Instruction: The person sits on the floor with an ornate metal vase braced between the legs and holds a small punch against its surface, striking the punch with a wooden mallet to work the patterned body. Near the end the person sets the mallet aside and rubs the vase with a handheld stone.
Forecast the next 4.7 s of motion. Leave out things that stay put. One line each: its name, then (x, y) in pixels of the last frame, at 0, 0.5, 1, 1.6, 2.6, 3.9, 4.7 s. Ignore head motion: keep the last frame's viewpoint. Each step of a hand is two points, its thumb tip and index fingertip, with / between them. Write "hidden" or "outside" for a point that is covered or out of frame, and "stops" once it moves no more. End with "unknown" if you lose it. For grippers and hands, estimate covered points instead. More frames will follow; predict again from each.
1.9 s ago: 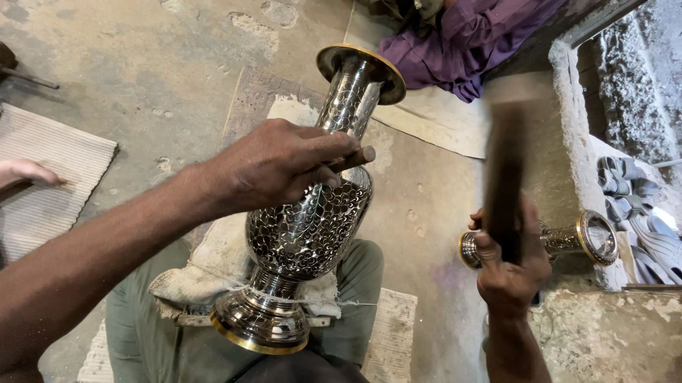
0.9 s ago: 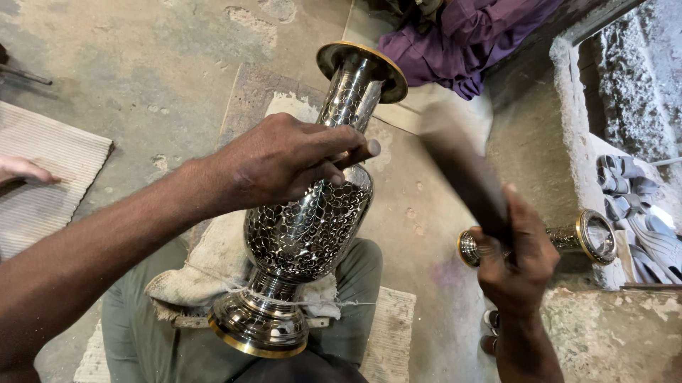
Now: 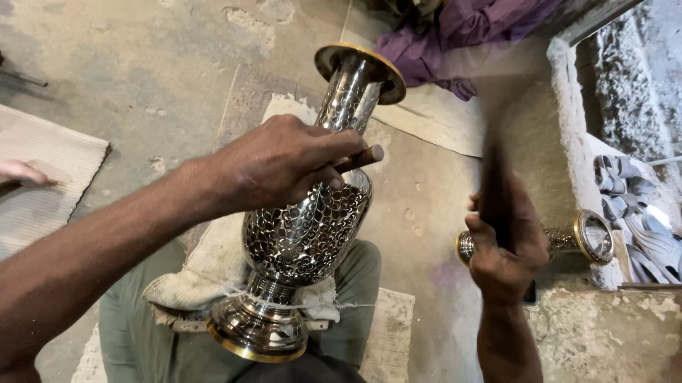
wooden mallet stick: (497, 165) (492, 165) (524, 160) (459, 185) (442, 184) (354, 212) (307, 233)
small metal punch: (354, 162) (355, 163) (354, 166) (354, 164) (353, 165) (256, 89) (254, 94)
ornate metal vase: (309, 210) (309, 210) (309, 210) (309, 210) (309, 210) (297, 192) (287, 198)
left hand: (342, 169)/(366, 153) (339, 170)/(366, 157) (327, 164)/(362, 156) (343, 167)/(365, 158) (344, 179)/(362, 155) (279, 65)/(275, 59) (269, 96)/(265, 89)
right hand: (473, 212)/(517, 178) (468, 211)/(508, 177) (464, 218)/(489, 189) (461, 224)/(498, 189) (467, 239)/(486, 200) (350, 270)/(342, 236) (315, 293)/(308, 261)

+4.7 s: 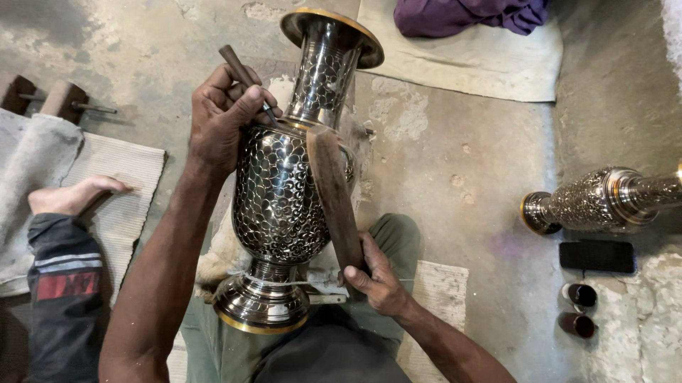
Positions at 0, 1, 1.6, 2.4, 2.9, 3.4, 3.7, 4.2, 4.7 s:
wooden mallet stick: (337, 211) (405, 140) (411, 135) (398, 132) (376, 113) (366, 144) (384, 131) (389, 127) (398, 96)
small metal punch: (248, 84) (284, 171) (293, 171) (297, 173) (301, 173) (299, 179) (296, 170) (307, 157) (308, 155)
left hand: (262, 82)/(259, 77) (306, 183)/(298, 156) (314, 183)/(299, 154) (312, 188)/(301, 153) (310, 186)/(306, 149) (307, 179)/(308, 158) (306, 174)/(302, 154) (318, 173)/(293, 121) (316, 171)/(304, 127)
right hand: (347, 268)/(343, 238) (454, 211)/(464, 168) (499, 145)/(519, 124) (478, 150)/(500, 137) (463, 145)/(471, 132) (462, 128)/(467, 124) (479, 127)/(481, 122) (468, 146)/(476, 126) (460, 135)/(471, 110)

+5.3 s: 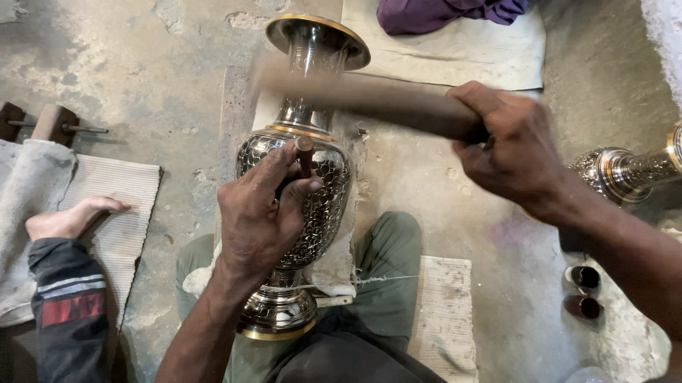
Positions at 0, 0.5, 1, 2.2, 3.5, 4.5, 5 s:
wooden mallet stick: (382, 102) (371, 133) (379, 108) (454, 101) (384, 129) (380, 60) (356, 133)
small metal punch: (305, 160) (307, 167) (312, 161) (317, 175) (314, 173) (309, 171) (330, 169)
left hand: (312, 179)/(296, 130) (311, 179)/(311, 144) (308, 176)/(314, 137) (311, 186)/(313, 150) (307, 188)/(307, 146) (314, 182)/(306, 146) (335, 178)/(335, 156)
right hand: (455, 131)/(453, 102) (449, 138)/(447, 104) (456, 128)/(453, 104) (474, 138)/(484, 124) (462, 141)/(462, 120) (422, 139)/(424, 112) (441, 132)/(434, 107)

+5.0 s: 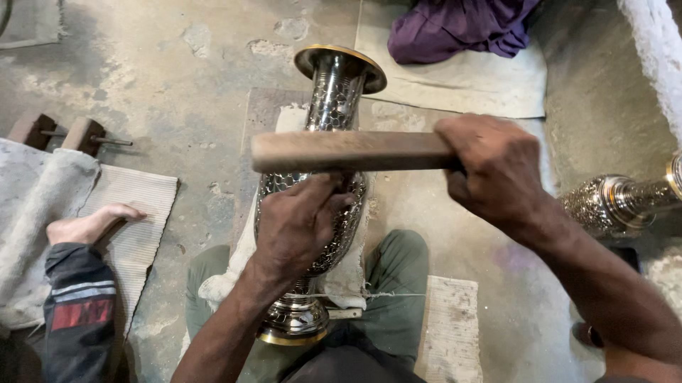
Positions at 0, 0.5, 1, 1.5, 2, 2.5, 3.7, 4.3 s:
wooden mallet stick: (368, 151) (466, 169) (476, 117) (283, 178) (295, 196) (290, 193) (326, 199) (296, 197)
small metal punch: (343, 183) (243, 180) (286, 215) (286, 223) (288, 226) (285, 225) hidden hidden
left hand: (347, 192)/(348, 171) (267, 195)/(252, 165) (310, 219)/(297, 206) (307, 225)/(267, 204) (308, 227)/(290, 207) (300, 226)/(284, 205) (305, 230)/(287, 213) (276, 217)/(267, 209)
right hand: (449, 152)/(441, 129) (407, 226)/(414, 216) (434, 217)/(451, 188) (432, 160)/(446, 143) (417, 145)/(437, 139) (409, 152)/(419, 141) (420, 151)/(428, 136) (430, 147)/(439, 133)

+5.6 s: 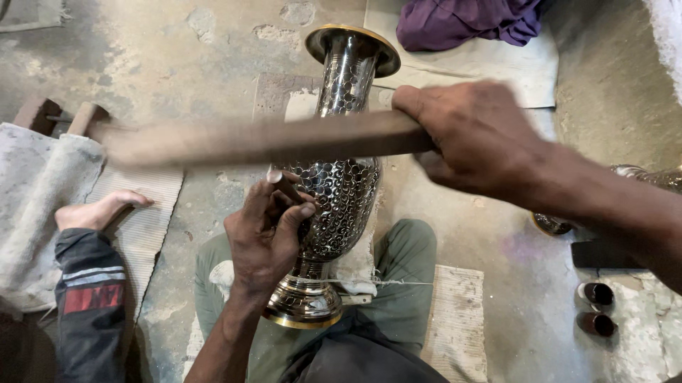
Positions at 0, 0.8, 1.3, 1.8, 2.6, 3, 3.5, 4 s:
wooden mallet stick: (288, 141) (306, 131) (326, 158) (364, 123) (436, 102) (408, 89) (379, 143) (423, 111)
small metal punch: (290, 190) (297, 191) (300, 199) (290, 182) (316, 177) (317, 174) (318, 178) (323, 180)
left hand: (302, 202)/(297, 177) (309, 200)/(303, 174) (316, 209)/(309, 196) (303, 198)/(298, 176) (322, 202)/(314, 160) (320, 201)/(315, 161) (325, 198)/(325, 160) (322, 199)/(326, 164)
right hand: (412, 139)/(410, 118) (422, 139)/(418, 123) (418, 129)/(417, 114) (457, 138)/(461, 122) (443, 144)/(451, 134) (439, 149)/(452, 135) (454, 151)/(457, 134) (460, 158)/(467, 136)

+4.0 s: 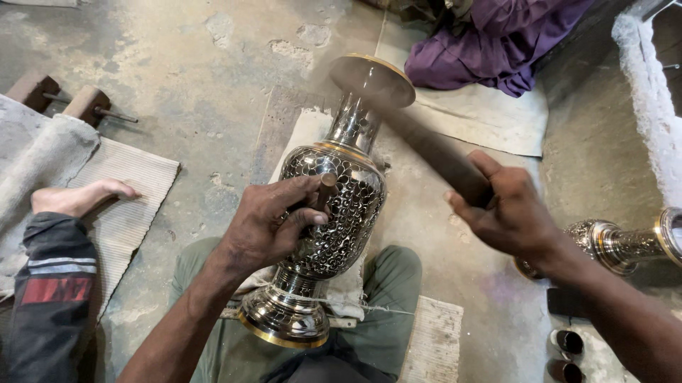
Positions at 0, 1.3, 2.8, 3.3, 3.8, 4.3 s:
wooden mallet stick: (426, 144) (513, 110) (440, 185) (471, 164) (445, 193) (491, 224)
small metal punch: (324, 196) (325, 192) (339, 189) (340, 191) (332, 188) (365, 207)
left hand: (319, 215)/(330, 181) (322, 210)/(332, 179) (313, 201)/(341, 174) (321, 206)/(344, 178) (327, 212)/(339, 177) (343, 217)/(372, 204)
right hand: (456, 193)/(466, 173) (460, 213)/(472, 200) (483, 213)/(489, 201) (488, 214)/(499, 208) (490, 219)/(501, 214) (472, 248)/(488, 243)

